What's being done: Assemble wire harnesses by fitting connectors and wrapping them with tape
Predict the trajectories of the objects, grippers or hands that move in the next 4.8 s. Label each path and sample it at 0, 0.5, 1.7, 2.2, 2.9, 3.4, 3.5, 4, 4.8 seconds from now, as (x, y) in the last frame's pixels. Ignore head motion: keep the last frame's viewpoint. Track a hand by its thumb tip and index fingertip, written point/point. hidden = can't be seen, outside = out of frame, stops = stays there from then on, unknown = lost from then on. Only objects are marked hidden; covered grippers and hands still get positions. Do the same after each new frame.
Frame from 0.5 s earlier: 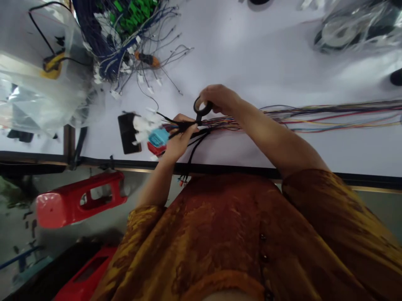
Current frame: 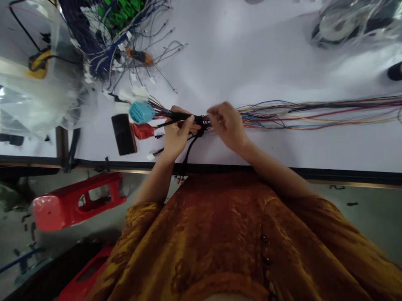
multicolored wire harness with connectors: (205, 121) (205, 121) (214, 133) (211, 126) (210, 135) (210, 137) (212, 136) (210, 136) (211, 128)
black cloth tape roll: (202, 128) (200, 107) (211, 120) (214, 112) (214, 118) (216, 124) (215, 123) (215, 123) (215, 112)
left hand: (195, 115)/(189, 115) (195, 116)/(191, 118) (207, 129)/(201, 125) (200, 118)/(198, 118) (203, 141)/(209, 141) (207, 132)/(207, 131) (210, 131)/(208, 130) (206, 128)/(203, 130) (207, 124)/(203, 126)
right hand: (205, 116)/(201, 114) (194, 104)/(200, 105) (220, 111)/(217, 114) (219, 111)/(219, 108) (213, 137)/(213, 131) (213, 141)/(212, 138) (213, 138)/(216, 136) (379, 114)/(386, 122) (251, 106)/(247, 103)

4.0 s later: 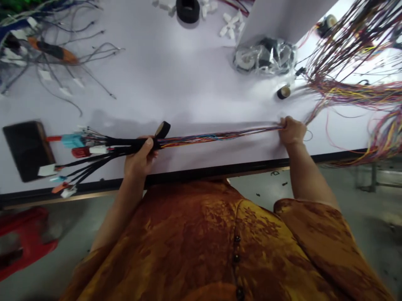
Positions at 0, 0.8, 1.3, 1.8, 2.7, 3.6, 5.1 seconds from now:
multicolored wire harness with connectors: (160, 144) (155, 135) (150, 132) (154, 142) (148, 136) (152, 141) (146, 136)
black cloth tape roll: (163, 130) (159, 120) (156, 148) (159, 134) (159, 149) hidden (133, 121)
left hand: (151, 136)/(149, 137) (148, 132)/(147, 134) (138, 126)/(137, 131) (145, 138)/(143, 140) (144, 129)/(140, 135) (142, 135)/(149, 138) (142, 141)/(143, 143)
right hand: (278, 120)/(281, 125) (191, 114)/(189, 111) (152, 151)/(146, 139) (159, 149)/(157, 129) (159, 147)/(155, 145) (127, 115)/(136, 119) (133, 127)/(128, 127)

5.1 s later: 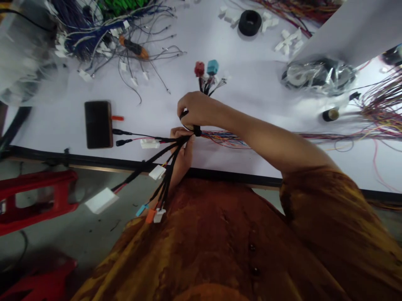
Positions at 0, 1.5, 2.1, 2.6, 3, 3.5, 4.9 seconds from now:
multicolored wire harness with connectors: (199, 132) (190, 133) (204, 136) (208, 140) (201, 141) (206, 143) (192, 144)
black cloth tape roll: (185, 116) (194, 130) (190, 132) (190, 131) (191, 130) hidden (200, 135)
left hand: (196, 136)/(193, 137) (197, 134)/(187, 134) (189, 125)/(192, 132) unknown
right hand: (187, 121)/(182, 121) (191, 133)/(190, 129) (200, 136)/(198, 127) (200, 135)/(204, 132) (200, 146)/(197, 139) (204, 149)/(201, 149) (197, 147)/(199, 123)

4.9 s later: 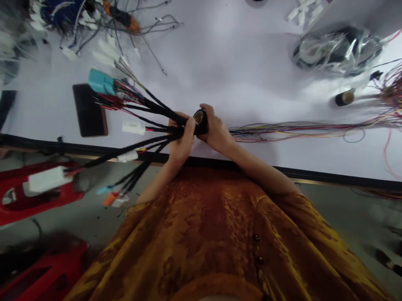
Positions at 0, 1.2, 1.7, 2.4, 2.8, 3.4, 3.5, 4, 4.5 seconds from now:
multicolored wire harness with connectors: (192, 130) hidden (212, 127) (203, 115) (206, 117) (207, 122) (207, 122) (207, 122) (201, 122)
black cloth tape roll: (200, 121) (207, 111) (217, 116) (264, 105) (289, 99) stops
small black tape roll: (344, 99) (344, 99) (344, 99) (344, 99) (353, 95) (259, 135) (249, 136) (238, 142) (225, 146)
right hand: (198, 134)/(199, 108) (206, 124)/(204, 98) (214, 131)/(207, 118) (212, 143)/(214, 144) (335, 95)/(341, 91) (261, 128)/(252, 136) (253, 140)/(244, 137) (234, 151)/(236, 153) (224, 153)/(225, 157)

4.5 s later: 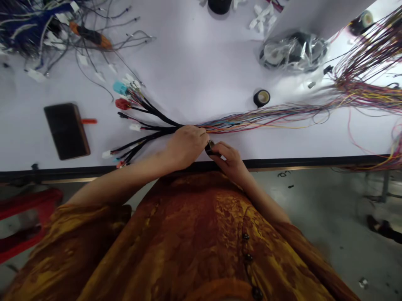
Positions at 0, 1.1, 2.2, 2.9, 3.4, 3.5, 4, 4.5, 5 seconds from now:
multicolored wire harness with connectors: (185, 129) (193, 130) (192, 127) (196, 126) (208, 125) (202, 121) (210, 124) (212, 128) (224, 128)
small black tape roll: (210, 148) (215, 135) (202, 111) (209, 93) (211, 112) (221, 126) (221, 104) (258, 105) (249, 111)
left hand: (205, 141)/(202, 145) (193, 132)/(191, 125) (198, 130)/(195, 131) (195, 128)/(195, 132) (206, 125)/(200, 133) (204, 124)/(202, 127) (214, 127)/(211, 134) (213, 130)/(216, 126) (233, 135)/(225, 141)
right hand: (211, 155)/(213, 158) (213, 148)/(216, 152) (210, 119)/(215, 124) (209, 116)/(202, 111) (207, 132)/(206, 132) (215, 136)/(214, 138) (228, 132)/(224, 127) (247, 124)/(236, 124) (231, 128)/(226, 124)

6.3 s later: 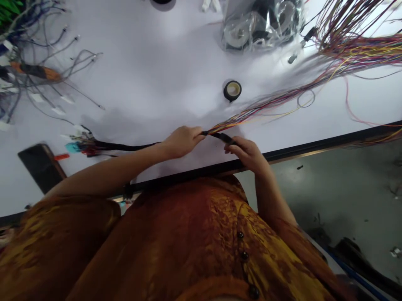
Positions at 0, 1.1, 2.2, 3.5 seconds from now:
multicolored wire harness with connectors: (204, 133) (216, 126) (213, 118) (327, 167)
small black tape roll: (227, 140) (221, 118) hidden (278, 88)
left hand: (207, 135)/(204, 141) (218, 130)/(217, 138) (221, 122)/(219, 123) (206, 201)/(210, 199)
right hand: (225, 140)/(224, 143) (234, 126)/(229, 121) unknown

